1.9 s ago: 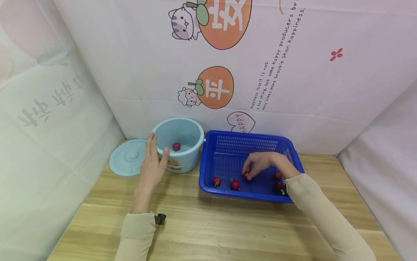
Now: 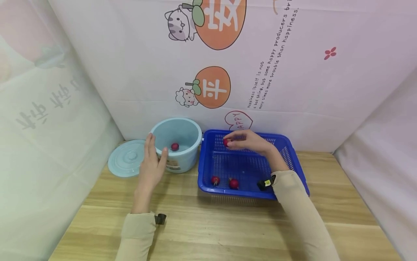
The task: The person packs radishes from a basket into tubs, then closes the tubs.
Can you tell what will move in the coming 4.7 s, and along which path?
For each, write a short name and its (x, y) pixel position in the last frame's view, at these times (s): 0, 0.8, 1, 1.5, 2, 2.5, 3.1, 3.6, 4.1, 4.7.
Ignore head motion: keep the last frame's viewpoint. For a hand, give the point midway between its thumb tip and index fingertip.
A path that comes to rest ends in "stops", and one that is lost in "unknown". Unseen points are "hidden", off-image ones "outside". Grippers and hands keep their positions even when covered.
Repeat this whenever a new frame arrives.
small red radish: (227, 142) (215, 131) (211, 130) (197, 130) (193, 132) (192, 132) (189, 135) stops
right hand: (231, 143) (219, 131) (215, 130) (201, 130) (197, 132) (196, 133) (192, 136) (189, 137) stops

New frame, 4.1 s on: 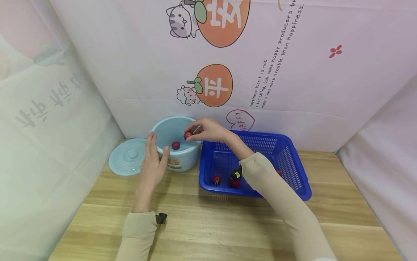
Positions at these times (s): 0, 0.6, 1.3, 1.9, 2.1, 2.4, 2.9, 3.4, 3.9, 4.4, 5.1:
right hand: (190, 137) (190, 138) (191, 138) (196, 138) (197, 137) (200, 137) (209, 130) (219, 134) (231, 140) (237, 161) (239, 178)

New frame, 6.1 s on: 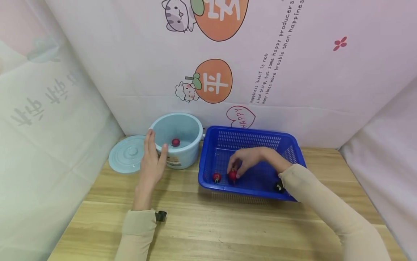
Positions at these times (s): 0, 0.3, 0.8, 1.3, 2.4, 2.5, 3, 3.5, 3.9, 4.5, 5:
small red radish: (233, 175) (229, 163) (227, 142) (228, 132) (229, 127) (229, 126) (221, 123) (204, 123) (190, 124) (188, 126) (185, 131)
right hand: (237, 175) (233, 164) (233, 142) (232, 132) (235, 127) (235, 126) (226, 123) (209, 123) (197, 124) (195, 127) (191, 131)

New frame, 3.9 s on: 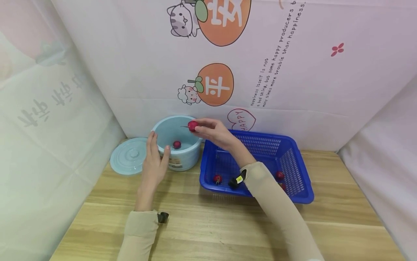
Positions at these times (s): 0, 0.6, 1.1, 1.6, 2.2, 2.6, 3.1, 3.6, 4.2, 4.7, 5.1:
small red radish: (193, 126) (190, 128) (188, 132) (186, 135) (186, 136) hidden hidden hidden hidden hidden hidden
right hand: (199, 126) (197, 129) (193, 133) (190, 136) (190, 136) (189, 133) (190, 134) (192, 135) (209, 132) (219, 131) (228, 138)

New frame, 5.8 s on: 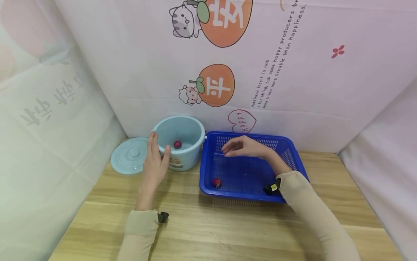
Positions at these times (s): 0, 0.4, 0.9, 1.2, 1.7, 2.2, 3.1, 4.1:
small red radish: (217, 183) (217, 183) (217, 183) (218, 180) (218, 181) (218, 181) (230, 135) (222, 128)
right hand: (230, 154) (224, 169) (222, 181) (222, 184) (222, 185) (221, 185) (234, 135) (226, 127)

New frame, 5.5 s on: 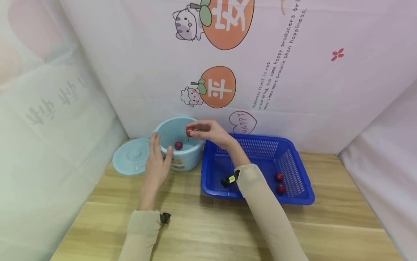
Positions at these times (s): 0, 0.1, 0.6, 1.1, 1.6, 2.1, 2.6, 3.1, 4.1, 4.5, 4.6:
small red radish: (190, 131) (189, 132) (186, 140) (186, 142) (185, 144) (187, 145) (189, 146) stops
right hand: (193, 131) (193, 133) (189, 141) (190, 143) (188, 141) (187, 141) (187, 142) (197, 136) (254, 135) (266, 135) (266, 135)

